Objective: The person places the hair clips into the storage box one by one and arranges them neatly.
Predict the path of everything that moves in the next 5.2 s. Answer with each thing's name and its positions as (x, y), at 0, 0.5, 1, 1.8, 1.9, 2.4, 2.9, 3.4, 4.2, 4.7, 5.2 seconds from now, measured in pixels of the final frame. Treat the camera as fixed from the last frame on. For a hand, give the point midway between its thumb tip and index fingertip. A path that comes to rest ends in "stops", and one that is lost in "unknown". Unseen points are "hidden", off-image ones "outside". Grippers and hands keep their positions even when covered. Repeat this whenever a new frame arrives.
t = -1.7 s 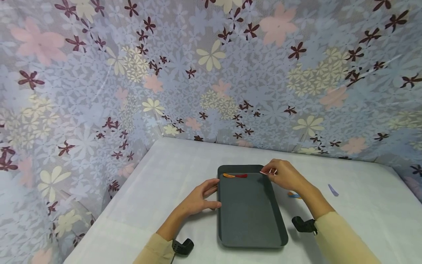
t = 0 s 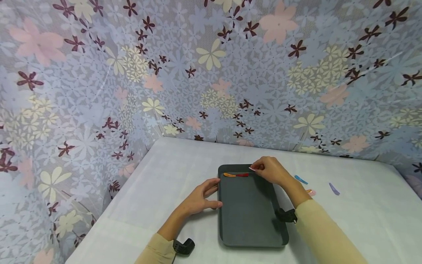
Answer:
right hand: (257, 168) (255, 173) (256, 174) (257, 175) (257, 175) (257, 175) (257, 172) (259, 169) (276, 173) (286, 178) (291, 182)

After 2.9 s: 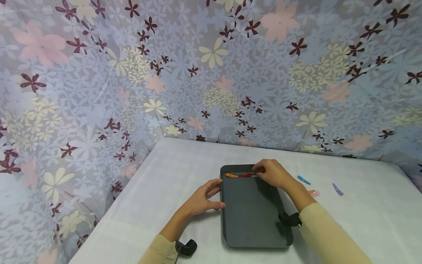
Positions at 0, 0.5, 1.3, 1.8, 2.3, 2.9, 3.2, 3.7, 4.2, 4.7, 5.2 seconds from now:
bright pink hair clip: (299, 186) (299, 186) (299, 186) (299, 186) (299, 186) (294, 185) (294, 185) (294, 185) (294, 185) (293, 184) (290, 179)
right hand: (260, 171) (262, 168) (279, 171) (289, 177) (294, 181) (298, 184) (298, 185) (299, 185) (299, 185) (298, 184) (296, 180)

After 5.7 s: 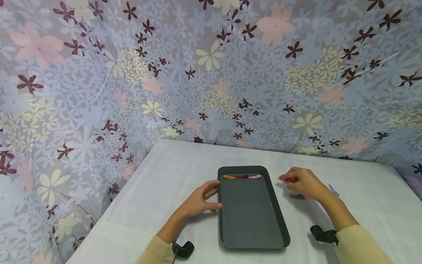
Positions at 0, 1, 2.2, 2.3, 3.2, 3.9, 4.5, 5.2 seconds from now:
bright pink hair clip: (282, 180) (273, 178) (257, 177) (255, 177) (244, 178) (242, 182) (238, 183) (234, 183)
right hand: (288, 180) (278, 179) (262, 177) (261, 177) (252, 178) (249, 182) (245, 183) (240, 181)

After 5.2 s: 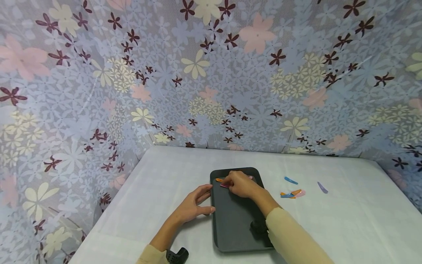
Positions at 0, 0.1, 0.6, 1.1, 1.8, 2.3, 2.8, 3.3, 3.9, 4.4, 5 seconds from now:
right hand: (230, 184) (229, 184) (228, 184) (226, 184) (226, 184) (227, 183) (234, 179) (242, 179) (248, 177) (255, 178) (267, 180)

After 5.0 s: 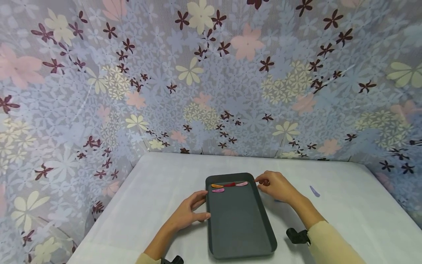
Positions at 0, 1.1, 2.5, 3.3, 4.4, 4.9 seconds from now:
blue hair clip: hidden hidden (281, 183) (282, 183) (272, 177) (266, 175)
right hand: (261, 183) (274, 182) (284, 183) (285, 183) (276, 177) (269, 175)

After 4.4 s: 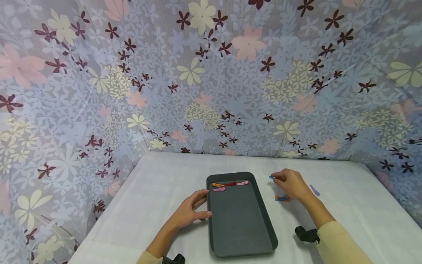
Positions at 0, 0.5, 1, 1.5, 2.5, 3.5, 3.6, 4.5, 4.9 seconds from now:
blue hair clip: (273, 177) (266, 175) (257, 175) (250, 176) (236, 179) (234, 184) (234, 185) (230, 187) (230, 188)
right hand: (277, 177) (269, 175) (261, 174) (254, 175) (241, 178) (239, 183) (238, 184) (235, 185) (234, 186)

